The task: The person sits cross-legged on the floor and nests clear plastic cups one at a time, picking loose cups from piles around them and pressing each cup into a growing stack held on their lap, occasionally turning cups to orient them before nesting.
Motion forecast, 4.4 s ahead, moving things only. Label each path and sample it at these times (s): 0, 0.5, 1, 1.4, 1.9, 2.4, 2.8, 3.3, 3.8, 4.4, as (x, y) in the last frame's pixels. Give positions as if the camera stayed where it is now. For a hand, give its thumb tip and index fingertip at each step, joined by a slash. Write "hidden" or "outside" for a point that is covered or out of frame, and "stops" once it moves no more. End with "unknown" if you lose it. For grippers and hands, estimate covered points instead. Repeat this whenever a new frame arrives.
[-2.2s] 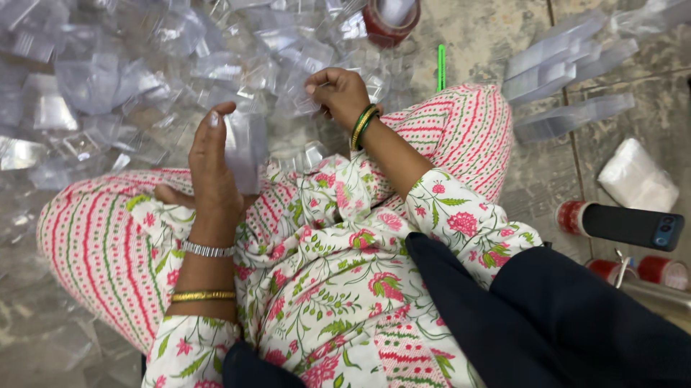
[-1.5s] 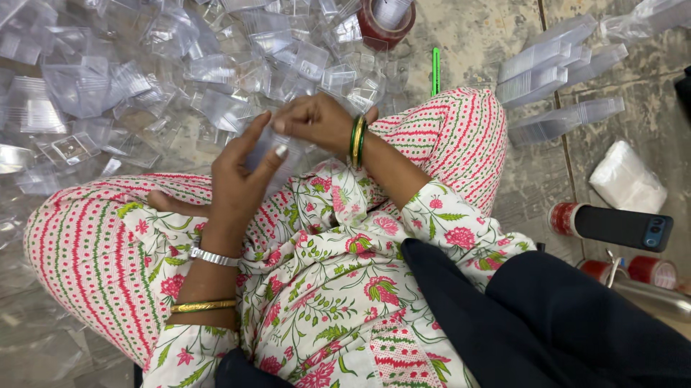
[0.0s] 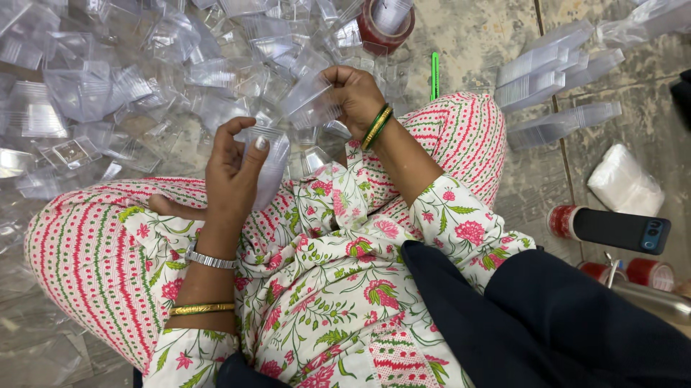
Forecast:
stack of clear plastic cups: (266, 164) (268, 167) (274, 166) (277, 158) (271, 154) (242, 153) (272, 142) (300, 116) (325, 116) (281, 132)
clear plastic cup: (310, 101) (306, 102) (300, 112) (299, 136) hidden hidden hidden hidden hidden hidden
left hand: (262, 142)/(252, 123) (268, 146)/(257, 124) (285, 155)/(267, 125) (290, 160)/(269, 109) (257, 143)/(255, 106) (189, 130)/(224, 101) (181, 135)/(237, 108) (144, 143)/(204, 107) (157, 138)/(208, 116) (284, 168)/(262, 122)
right hand: (321, 97)/(316, 82) (313, 92)/(314, 83) (309, 98)/(309, 95) (299, 110)/(301, 109) (311, 94)/(314, 90) (282, 152)/(277, 81) (267, 137)/(274, 81) (323, 114)/(292, 56) (352, 98)/(296, 55) (299, 124)/(294, 93)

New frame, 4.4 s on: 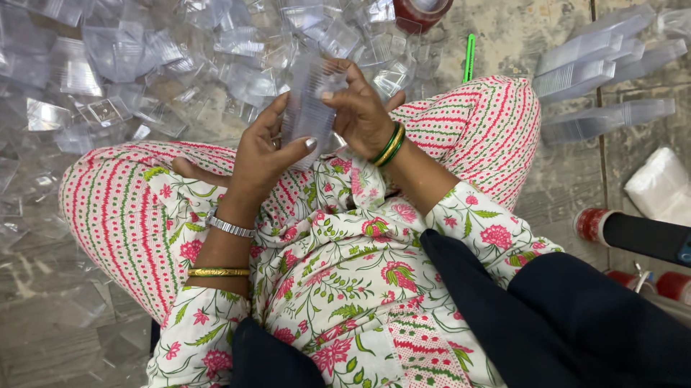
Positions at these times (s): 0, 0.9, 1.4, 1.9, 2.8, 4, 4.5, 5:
left hand: (310, 143)/(291, 95) (310, 155)/(295, 95) (310, 140)/(296, 95) (285, 114)/(292, 105) (298, 118)/(299, 107) (292, 106)/(300, 109) (296, 106)/(299, 108) (280, 105)/(295, 115)
right hand: (328, 99)/(326, 67) (356, 83)/(339, 67) (341, 82)/(333, 78) (323, 107)/(323, 83) (342, 86)/(335, 70) (337, 90)/(334, 72) (331, 92)/(335, 78) (349, 69)/(355, 64)

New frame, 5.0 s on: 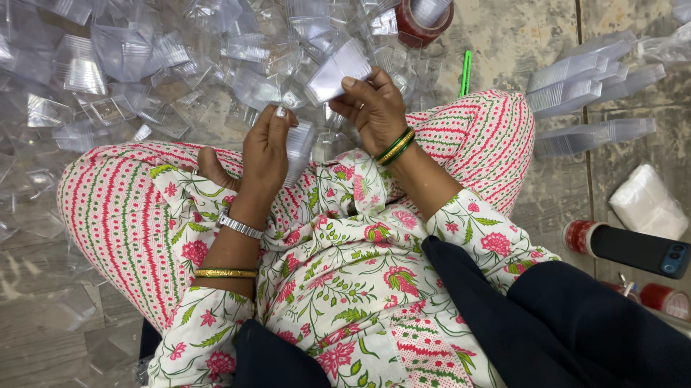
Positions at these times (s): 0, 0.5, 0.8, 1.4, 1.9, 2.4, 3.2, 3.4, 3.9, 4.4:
stack of clear plastic cups: (314, 113) (309, 113) (302, 113) (295, 115) (458, 87) (532, 162) (589, 116) stops
stack of clear plastic cups: hidden hidden hidden hidden hidden hidden hidden hidden (329, 106) (316, 115)
left hand: (280, 111)/(294, 122) (287, 115)/(296, 128) (253, 104)/(278, 117) (233, 108)/(251, 65) (308, 123)/(311, 76) (205, 95)/(212, 87) (218, 103)/(205, 92) (229, 108)/(213, 94) (255, 120)/(241, 102) (299, 130)/(285, 104)
right hand: (349, 79)/(355, 75) (340, 92)/(334, 78) (336, 99)/(342, 79) (298, 184)/(318, 67) (449, 112)/(500, 56) (557, 155)/(529, 151) (503, 41)/(507, 29) (348, 58)/(344, 31) (337, 92)/(340, 84) (332, 103)/(335, 102)

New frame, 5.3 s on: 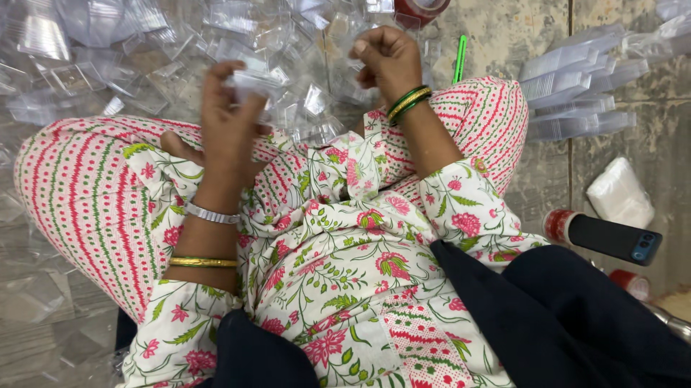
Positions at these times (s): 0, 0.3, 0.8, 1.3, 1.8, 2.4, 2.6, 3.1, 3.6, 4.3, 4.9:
stack of clear plastic cups: (250, 92) (235, 100) (241, 102) (248, 106) (276, 125) (264, 126) (266, 129) (275, 120) (283, 118) (275, 111) (258, 107)
clear plastic cup: hidden (319, 91) (313, 68) (292, 94) (287, 108) hidden hidden hidden hidden hidden hidden
clear plastic cup: hidden hidden hidden hidden hidden (329, 63) (323, 63) (307, 93) (299, 102) hidden hidden
left hand: (265, 96)/(241, 67) (211, 69)/(206, 75) (224, 70)/(220, 75) (234, 75)/(235, 82) (284, 104)/(280, 90) (261, 87)/(261, 95) (269, 93)/(272, 96) (299, 116)/(282, 74) (295, 117)/(294, 83) (276, 99)/(264, 72) (251, 76)/(247, 59)
right hand: (358, 43)/(359, 45) (333, 77)/(329, 65) (327, 73)/(326, 59) (309, 103)/(306, 93) (313, 114)/(297, 105) (337, 64)/(347, 40) (324, 70)/(326, 57) (324, 92)/(313, 79) (322, 97)/(309, 92) (362, 46)/(354, 41) (326, 85)/(325, 58)

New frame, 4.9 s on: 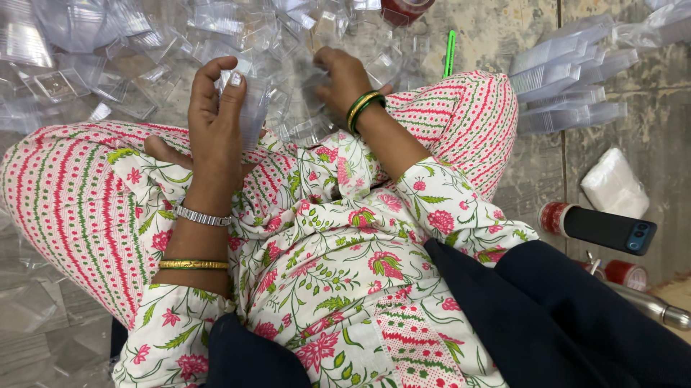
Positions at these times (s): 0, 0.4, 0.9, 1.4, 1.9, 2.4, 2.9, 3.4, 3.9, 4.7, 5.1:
stack of clear plastic cups: (247, 110) (242, 109) (247, 111) (243, 114) (255, 123) (269, 128) (261, 127) (261, 131) (260, 130) (226, 112) (218, 104)
clear plastic cup: hidden hidden hidden (344, 76) (333, 77) (281, 95) hidden hidden hidden hidden hidden
left hand: (238, 79)/(234, 62) (233, 78)/(227, 66) (235, 79)/(228, 68) (233, 83)/(228, 72) (245, 86)/(241, 87) (280, 114)/(261, 91) (267, 109)/(249, 81) (268, 112)/(249, 84) (269, 111)/(250, 85) (200, 86)/(180, 65) (171, 93)/(165, 69)
right hand: (316, 85)/(314, 58) (349, 45)/(346, 24) (301, 103)/(306, 93) (354, 47)/(346, 34) (323, 82)/(327, 52) (299, 93)/(294, 87) (305, 64)/(285, 46) (347, 74)/(346, 60) (293, 53)/(302, 55) (272, 63)/(251, 35) (295, 67)/(270, 49)

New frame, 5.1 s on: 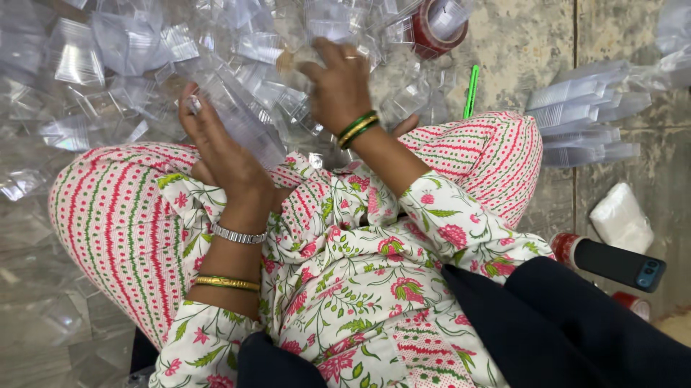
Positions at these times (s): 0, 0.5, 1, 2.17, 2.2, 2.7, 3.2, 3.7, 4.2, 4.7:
stack of clear plastic cups: (244, 119) (257, 119) (280, 138) (299, 129) (299, 129) (300, 128) (323, 126) (329, 121) (322, 123) (312, 120)
clear plastic cup: hidden (311, 99) (343, 88) hidden hidden hidden hidden hidden hidden hidden
left hand: (201, 107)/(196, 84) (227, 97)/(226, 79) (273, 106)/(267, 86) (273, 102)/(287, 74) (270, 102)/(287, 75) (280, 104)/(288, 73) (332, 157)/(313, 101) (329, 159)/(311, 102) (331, 159)/(310, 100) (329, 152)/(292, 90)
right hand: (317, 86)/(296, 67) (319, 70)/(319, 67) (355, 71)/(352, 68) (345, 106)/(322, 83) (342, 108)/(320, 83) (337, 106)/(321, 86) (370, 132)/(343, 85) (390, 122)/(355, 80) (394, 116)/(361, 74) (335, 128)/(320, 85)

